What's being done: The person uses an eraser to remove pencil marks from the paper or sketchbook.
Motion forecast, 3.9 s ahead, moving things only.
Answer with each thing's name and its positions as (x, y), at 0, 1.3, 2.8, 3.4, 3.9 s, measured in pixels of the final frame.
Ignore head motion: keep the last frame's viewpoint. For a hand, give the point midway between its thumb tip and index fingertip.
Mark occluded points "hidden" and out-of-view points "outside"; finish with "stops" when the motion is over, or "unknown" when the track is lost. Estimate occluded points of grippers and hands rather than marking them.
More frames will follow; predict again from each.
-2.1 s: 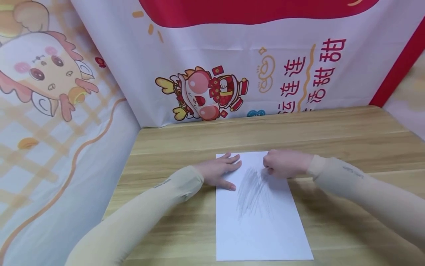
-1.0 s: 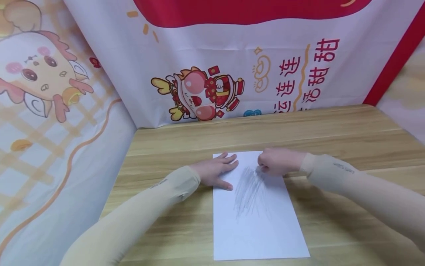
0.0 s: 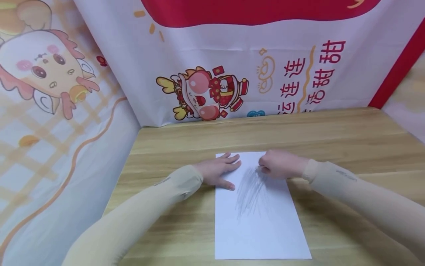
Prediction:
small white eraser: (260, 169) (267, 171) (263, 169) (272, 172) (267, 168)
right hand: (260, 170) (264, 170) (261, 169) (271, 170) (263, 168)

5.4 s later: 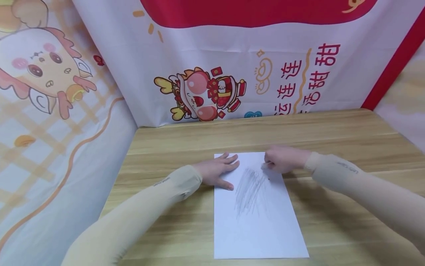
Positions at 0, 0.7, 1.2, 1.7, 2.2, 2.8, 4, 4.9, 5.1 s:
small white eraser: (265, 166) (268, 166) (248, 163) (256, 169) (261, 173) (257, 163) (270, 178) (246, 164) (256, 173)
right hand: (264, 166) (268, 167) (246, 164) (255, 169) (260, 174) (256, 166) (272, 177) (246, 168) (255, 174)

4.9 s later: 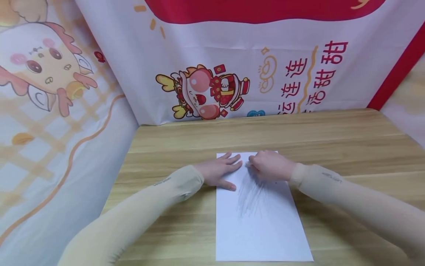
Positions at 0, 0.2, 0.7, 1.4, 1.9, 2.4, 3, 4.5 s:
small white eraser: (249, 165) (259, 173) (253, 167) (267, 173) (249, 166) (267, 177) (260, 166) (250, 162)
right hand: (249, 168) (258, 174) (253, 170) (266, 175) (248, 168) (269, 179) (260, 170) (250, 166)

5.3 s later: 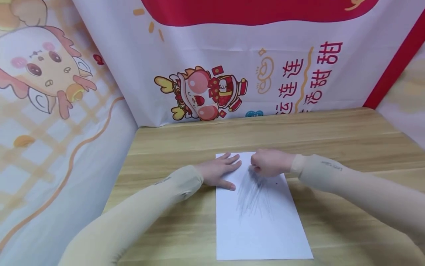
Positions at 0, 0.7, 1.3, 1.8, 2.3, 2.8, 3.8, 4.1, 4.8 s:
small white eraser: (252, 168) (253, 169) (275, 184) (248, 164) (267, 179) (277, 179) (248, 165) (247, 165) (259, 175)
right hand: (250, 170) (252, 171) (280, 183) (248, 167) (269, 181) (280, 179) (245, 166) (246, 167) (260, 177)

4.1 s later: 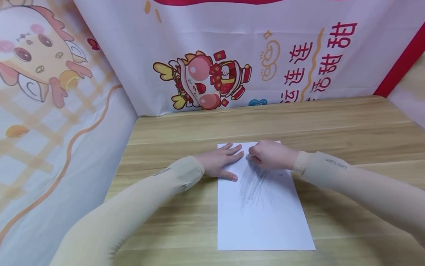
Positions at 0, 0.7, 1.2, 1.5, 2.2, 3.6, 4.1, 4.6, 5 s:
small white eraser: (250, 157) (263, 167) (251, 157) (262, 169) (258, 163) (255, 162) (259, 166) (253, 160) (268, 174)
right hand: (249, 159) (263, 170) (251, 160) (263, 170) (257, 167) (253, 163) (259, 168) (252, 162) (271, 175)

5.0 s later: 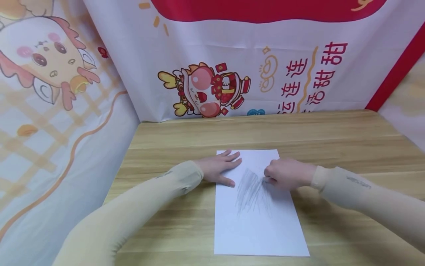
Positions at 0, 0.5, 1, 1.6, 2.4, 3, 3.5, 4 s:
small white eraser: (265, 180) (260, 169) (254, 169) (276, 187) (247, 162) (259, 175) (272, 184) (250, 166)
right hand: (268, 180) (260, 172) (253, 172) (281, 186) (245, 164) (260, 178) (278, 184) (251, 169)

